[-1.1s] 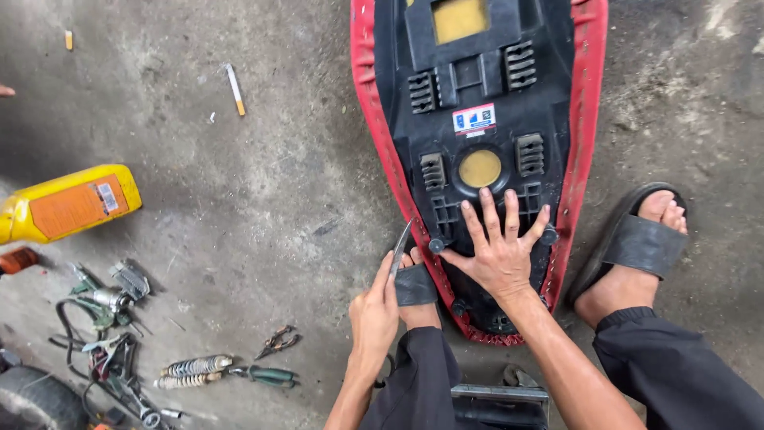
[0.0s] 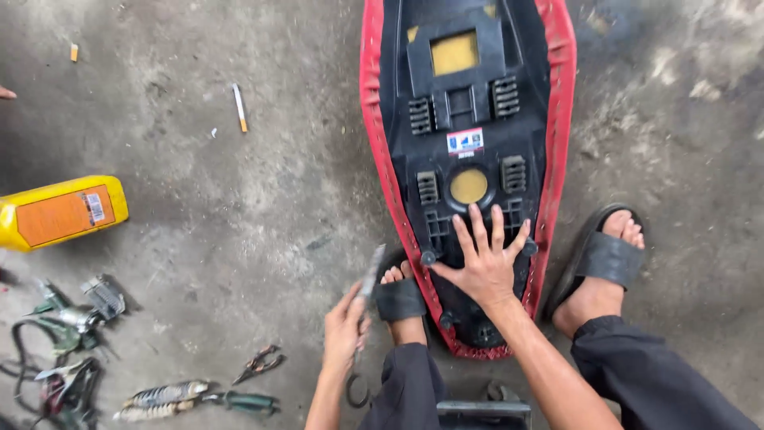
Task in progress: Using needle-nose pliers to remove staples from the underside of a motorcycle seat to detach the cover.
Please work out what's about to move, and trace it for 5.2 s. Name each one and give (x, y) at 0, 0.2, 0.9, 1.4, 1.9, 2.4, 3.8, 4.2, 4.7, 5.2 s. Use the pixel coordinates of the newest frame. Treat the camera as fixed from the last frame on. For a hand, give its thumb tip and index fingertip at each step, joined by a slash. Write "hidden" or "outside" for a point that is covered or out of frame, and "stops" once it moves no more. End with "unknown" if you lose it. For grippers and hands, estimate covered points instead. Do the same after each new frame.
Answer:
motorcycle seat with red cover: (466, 141) (467, 134) (479, 132) (473, 140) (468, 145) stops
large metal scissors: (362, 308) (316, 298) (366, 274) (372, 273) (371, 275) (372, 266) (373, 258) (361, 254) (354, 253) (365, 247)
left hand: (360, 299)/(359, 282) (316, 297)/(302, 277) (366, 282)/(366, 255) (370, 280)/(373, 254) (374, 267)/(381, 253) (371, 271)/(373, 247) (373, 259)/(372, 238) (365, 245)/(372, 232) (361, 242)/(371, 231) (367, 250)/(367, 228)
right hand: (425, 260)/(455, 215) (427, 262)/(455, 217) (563, 95)/(580, 94) (565, 113)/(570, 143) (505, 148)/(534, 115) (505, 143)/(536, 114) (505, 143)/(540, 111) stops

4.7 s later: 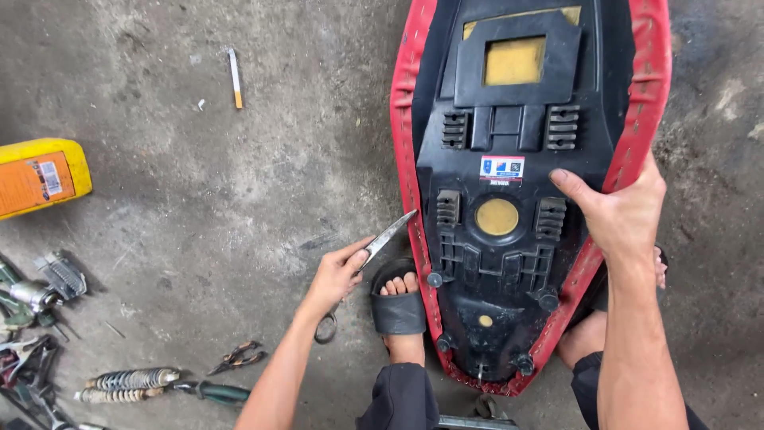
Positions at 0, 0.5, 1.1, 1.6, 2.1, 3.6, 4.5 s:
large metal scissors: (356, 263) (370, 262) (372, 257) (380, 259) (377, 258) (372, 257) (366, 250)
left hand: (365, 253)/(375, 239) (372, 265)/(374, 240) (376, 253)/(380, 235) (383, 262)/(382, 235) (378, 262)/(379, 238) (377, 250)/(379, 228) (370, 248)/(375, 228)

